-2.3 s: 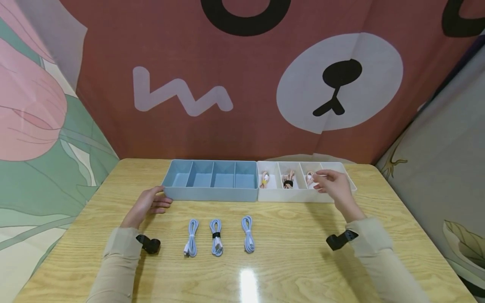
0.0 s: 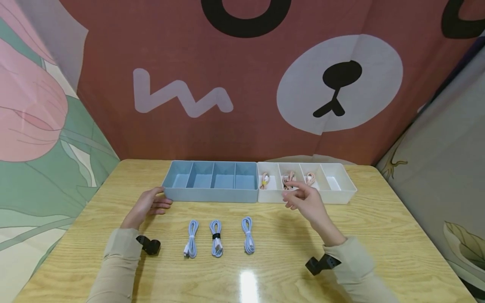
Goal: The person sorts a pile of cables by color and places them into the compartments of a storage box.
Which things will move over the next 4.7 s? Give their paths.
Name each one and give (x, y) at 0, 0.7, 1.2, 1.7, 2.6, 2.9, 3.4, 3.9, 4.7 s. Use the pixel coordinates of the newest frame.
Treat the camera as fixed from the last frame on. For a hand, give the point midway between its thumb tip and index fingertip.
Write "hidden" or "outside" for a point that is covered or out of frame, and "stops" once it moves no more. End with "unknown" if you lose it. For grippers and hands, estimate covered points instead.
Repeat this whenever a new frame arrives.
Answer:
light blue coiled cable: (249, 236) (249, 236) (249, 236) (249, 236) (248, 233) (248, 233) (250, 232) (251, 230) (253, 223)
right hand: (286, 189) (270, 198) (257, 212) (251, 222) (246, 228) (246, 228) (248, 229) (250, 225) (251, 217)

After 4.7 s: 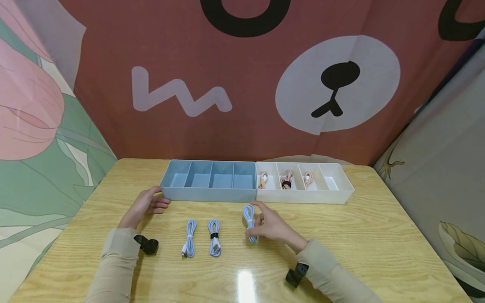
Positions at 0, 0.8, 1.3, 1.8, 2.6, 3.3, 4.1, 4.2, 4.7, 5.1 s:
light blue coiled cable: (251, 223) (252, 212) (252, 205) (253, 195) (252, 184) (251, 175) (238, 182) stops
right hand: (249, 217) (251, 206) (252, 199) (254, 188) (253, 178) (251, 169) (253, 168) (253, 169) (252, 175) (251, 180)

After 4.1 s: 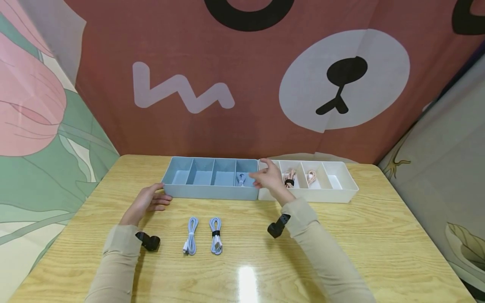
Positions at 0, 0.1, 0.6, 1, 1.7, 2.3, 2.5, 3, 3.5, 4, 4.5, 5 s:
right hand: (256, 166) (256, 167) (254, 174) (253, 178) (245, 184) (234, 192) (231, 196) (226, 203) (221, 210) (216, 220) (214, 221) (213, 223)

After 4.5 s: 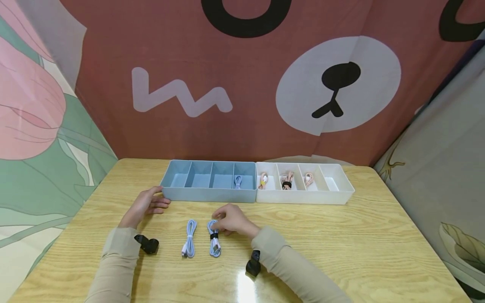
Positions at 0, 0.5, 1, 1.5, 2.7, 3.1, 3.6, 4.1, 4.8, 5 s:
light blue cable with black strap: (214, 238) (214, 238) (215, 239) (216, 235) (216, 227) (216, 222) (215, 212) (218, 201) (221, 185) (222, 180)
right hand: (213, 223) (212, 225) (214, 226) (216, 222) (219, 211) (219, 205) (221, 196) (224, 187) (229, 171) (230, 167)

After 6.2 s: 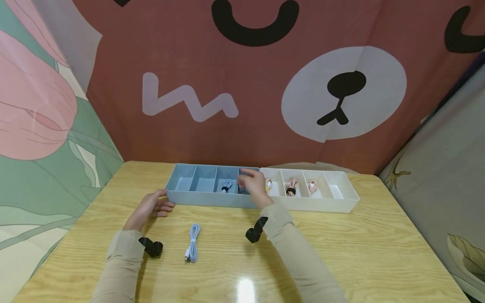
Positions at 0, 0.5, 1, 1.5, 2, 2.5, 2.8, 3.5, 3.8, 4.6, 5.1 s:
right hand: (241, 172) (241, 176) (239, 177) (237, 178) (233, 184) (227, 190) (225, 192) (214, 200) (209, 204) (200, 215) (199, 218)

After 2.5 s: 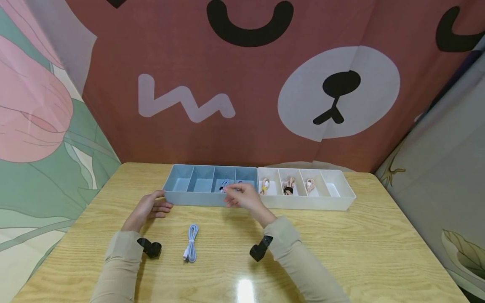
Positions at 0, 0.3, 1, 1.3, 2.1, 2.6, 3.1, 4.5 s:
right hand: (225, 190) (222, 192) (212, 200) (207, 204) (198, 215) (197, 218) (192, 223) (193, 229)

